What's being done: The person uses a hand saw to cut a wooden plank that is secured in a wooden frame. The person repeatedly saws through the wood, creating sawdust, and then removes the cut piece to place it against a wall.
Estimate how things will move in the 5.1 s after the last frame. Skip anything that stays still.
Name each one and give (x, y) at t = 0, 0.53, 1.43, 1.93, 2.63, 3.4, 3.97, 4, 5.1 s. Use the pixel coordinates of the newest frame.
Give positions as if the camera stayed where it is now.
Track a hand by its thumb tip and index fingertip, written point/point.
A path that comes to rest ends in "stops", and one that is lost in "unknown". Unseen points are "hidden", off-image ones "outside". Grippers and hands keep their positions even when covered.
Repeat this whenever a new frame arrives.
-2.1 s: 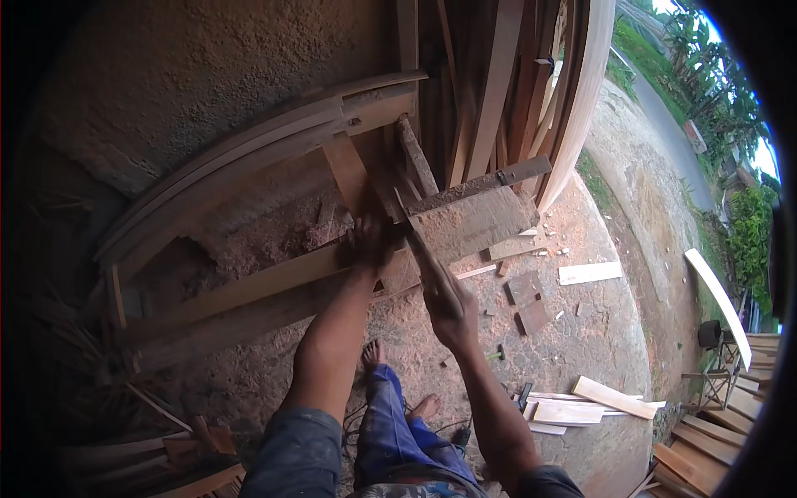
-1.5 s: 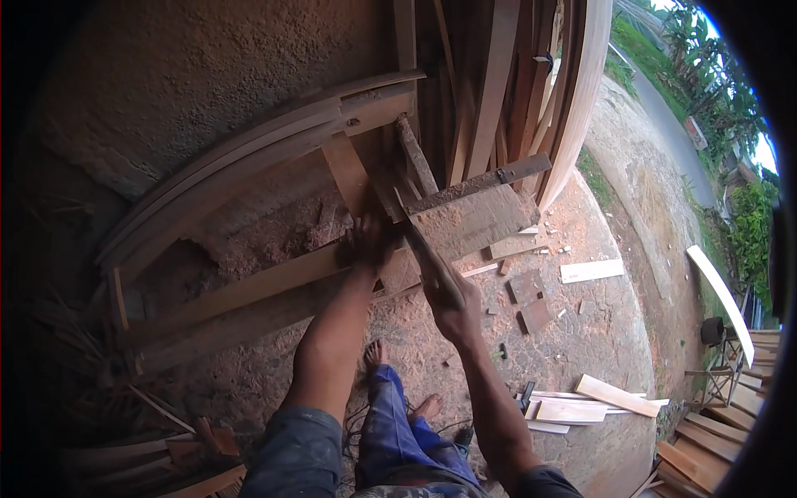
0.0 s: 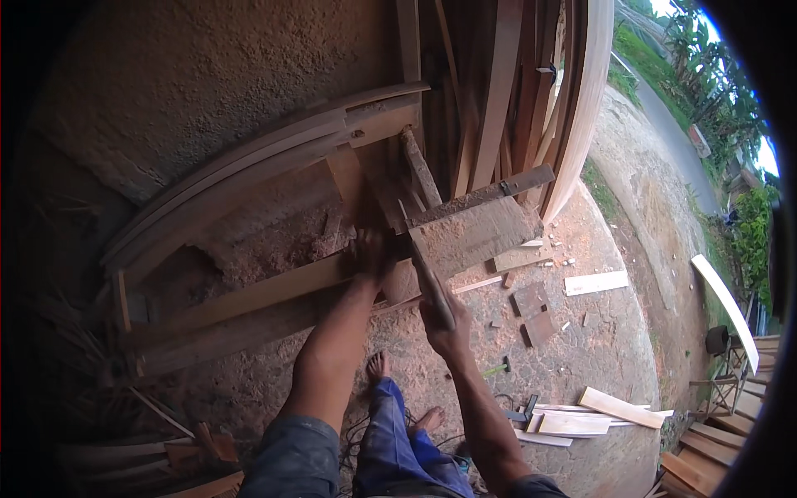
hand saw: (416, 258) (410, 255) (419, 287) (424, 295) (410, 256) (441, 348) (426, 291) (418, 265) (404, 242)
right hand: (424, 304)/(436, 277) (425, 318)/(435, 289) (442, 355)/(450, 319) (443, 361)/(452, 329) (425, 321)/(433, 296) (457, 425)/(466, 400) (444, 366)/(449, 339) (434, 337)/(438, 314) (413, 302)/(426, 265)

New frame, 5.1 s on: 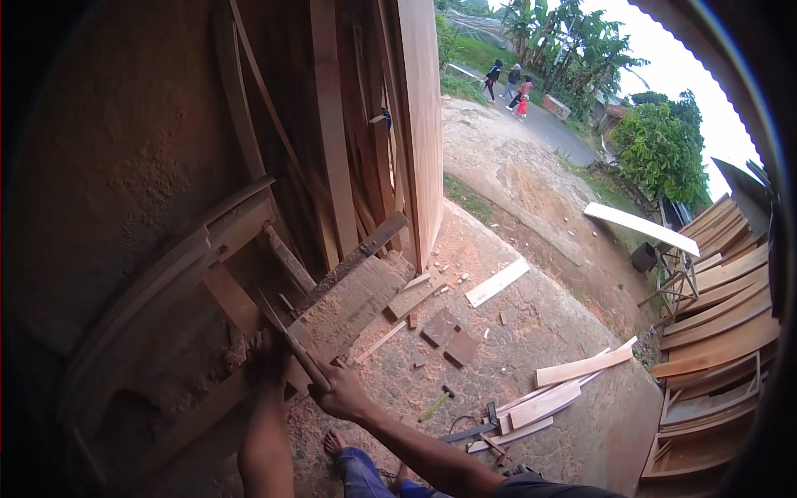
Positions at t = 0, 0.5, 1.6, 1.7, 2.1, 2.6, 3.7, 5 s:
hand saw: (286, 336) (285, 330) (293, 341) (313, 376) (300, 349) (315, 366) (318, 367) (344, 399)
left hand: (283, 333)/(270, 334) (283, 340)/(270, 334) (279, 340)/(275, 342) (264, 332)/(260, 336) (276, 335)/(271, 334) (274, 331)/(271, 335) stops
right hand: (316, 384)/(313, 349) (318, 381)/(314, 352) (325, 391)/(322, 360) (348, 427)/(342, 395) (332, 398)/(328, 365) (349, 415)/(347, 382) (350, 412)/(345, 380) (385, 449)/(380, 418)

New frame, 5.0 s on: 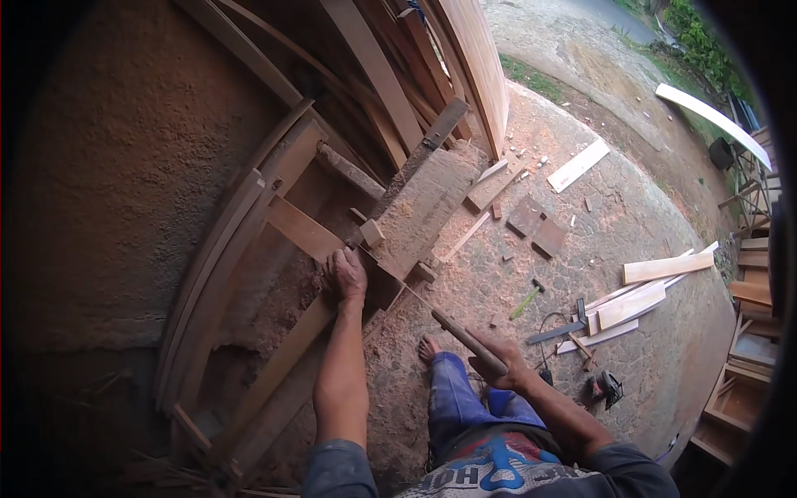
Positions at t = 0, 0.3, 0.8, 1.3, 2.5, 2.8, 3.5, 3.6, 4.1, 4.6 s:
hand saw: (431, 310) (523, 318) (493, 269) (511, 238) (559, 227) (554, 231) (527, 223) (526, 223) (531, 231) (522, 238)
wide pale wooden plank: (284, 359) (296, 344) (323, 327) (196, 275) (349, 93) stops
left hand: (349, 248)/(346, 257) (311, 303)/(296, 300) (252, 366)/(262, 372) (121, 336)/(130, 327) (355, 85)/(347, 103) (324, 162)/(310, 155) (209, 268)/(216, 284) (211, 258)/(204, 276) (242, 225)/(223, 223) (235, 239)/(219, 233)
right hand: (474, 362)/(469, 328) (520, 361)/(535, 332) (503, 346)/(519, 312) (548, 319)/(559, 285) (579, 285)/(584, 272) (569, 274)/(570, 262) (557, 244)/(556, 251) (554, 242)/(553, 246) (553, 255)/(555, 257) (539, 256)/(539, 252)

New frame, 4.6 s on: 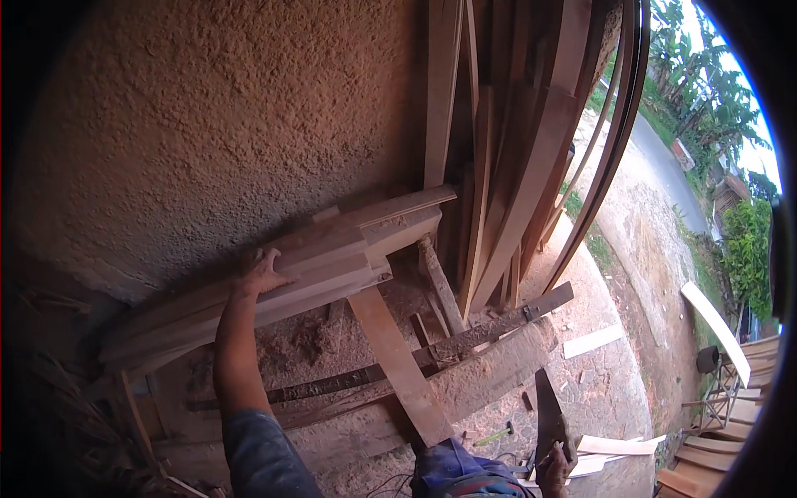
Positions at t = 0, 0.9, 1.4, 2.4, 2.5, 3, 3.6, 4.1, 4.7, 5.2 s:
hand saw: (550, 423) (547, 418) (545, 422) (541, 421) (539, 421) (558, 436) (515, 457) (469, 461) stops
long narrow wooden plank: (255, 319) (247, 319) (254, 317) (245, 334) (245, 343) (290, 407) (287, 414) (289, 410) (300, 409) (298, 401)
left hand: (293, 281)/(273, 254) (247, 307)/(245, 315) (283, 291)/(271, 313) (375, 310)/(361, 297) (376, 320)/(361, 307) (419, 384)/(407, 373) (419, 375)/(414, 367) (418, 363)/(413, 362) (423, 362)/(414, 359) (418, 354)/(409, 349)
right hand: (556, 442)/(556, 438) (557, 440)/(550, 452) (556, 440)/(551, 454) (558, 430)/(552, 437) (557, 429)/(551, 437) (563, 457)/(561, 463) outside outside/(491, 494) outside/(481, 487) outside/(484, 489)

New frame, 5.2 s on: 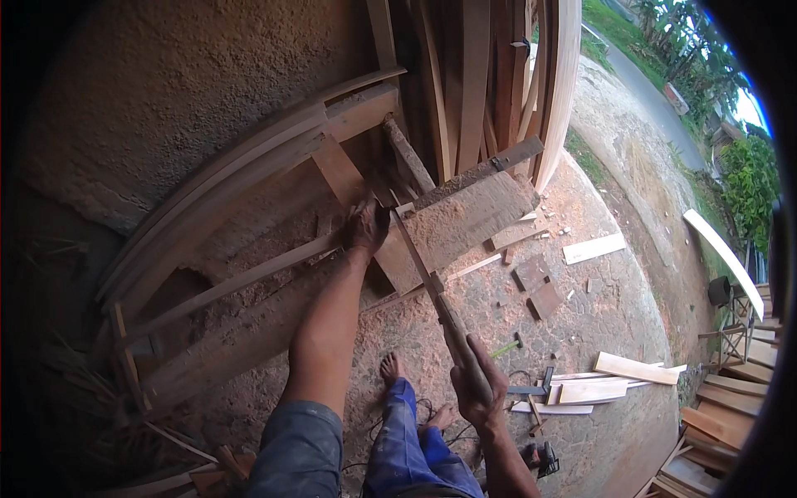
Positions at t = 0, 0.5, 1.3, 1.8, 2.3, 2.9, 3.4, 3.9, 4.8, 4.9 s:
hand saw: (435, 293) (436, 292) (432, 279) (425, 275) (425, 270) (416, 235) (414, 238) (419, 254) (425, 267) (422, 247)
right hand: (451, 370)/(471, 337) (456, 375)/(477, 341) (446, 345)/(461, 312) (441, 344)/(451, 311) (440, 341)/(452, 307) (422, 280)/(436, 246) (420, 285)/(433, 252) (427, 308)/(441, 276) (437, 345)/(448, 320) (428, 316)/(439, 290)

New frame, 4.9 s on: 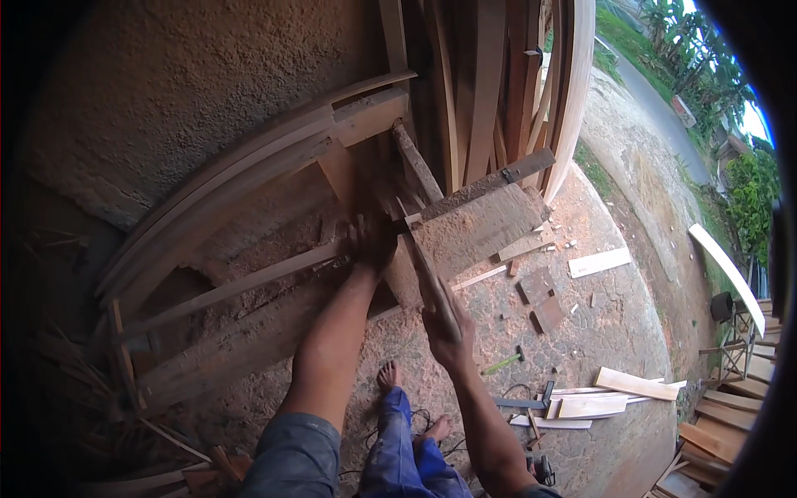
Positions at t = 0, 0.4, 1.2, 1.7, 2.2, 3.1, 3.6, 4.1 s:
hand saw: (420, 261) (431, 329) (409, 268) (436, 350) (437, 358) (432, 343) (465, 312) (471, 323)
long narrow wooden plank: (264, 275) (257, 282) (254, 286) (262, 289) (257, 288) (252, 289) (261, 288) (247, 332)
left hand: (391, 222)/(384, 220) (379, 225)/(373, 220) (388, 237)/(374, 218) (379, 229)/(375, 229) (376, 228)/(371, 225) (374, 227)/(372, 227) (223, 282)/(200, 294) (125, 305)/(128, 306)
right hand: (425, 332)/(436, 306) (444, 398)/(459, 370) (413, 321)/(424, 286) (447, 428)/(463, 402) (449, 431)/(462, 406) (444, 407)/(459, 383) (475, 402)/(498, 376) (474, 399)/(496, 372)

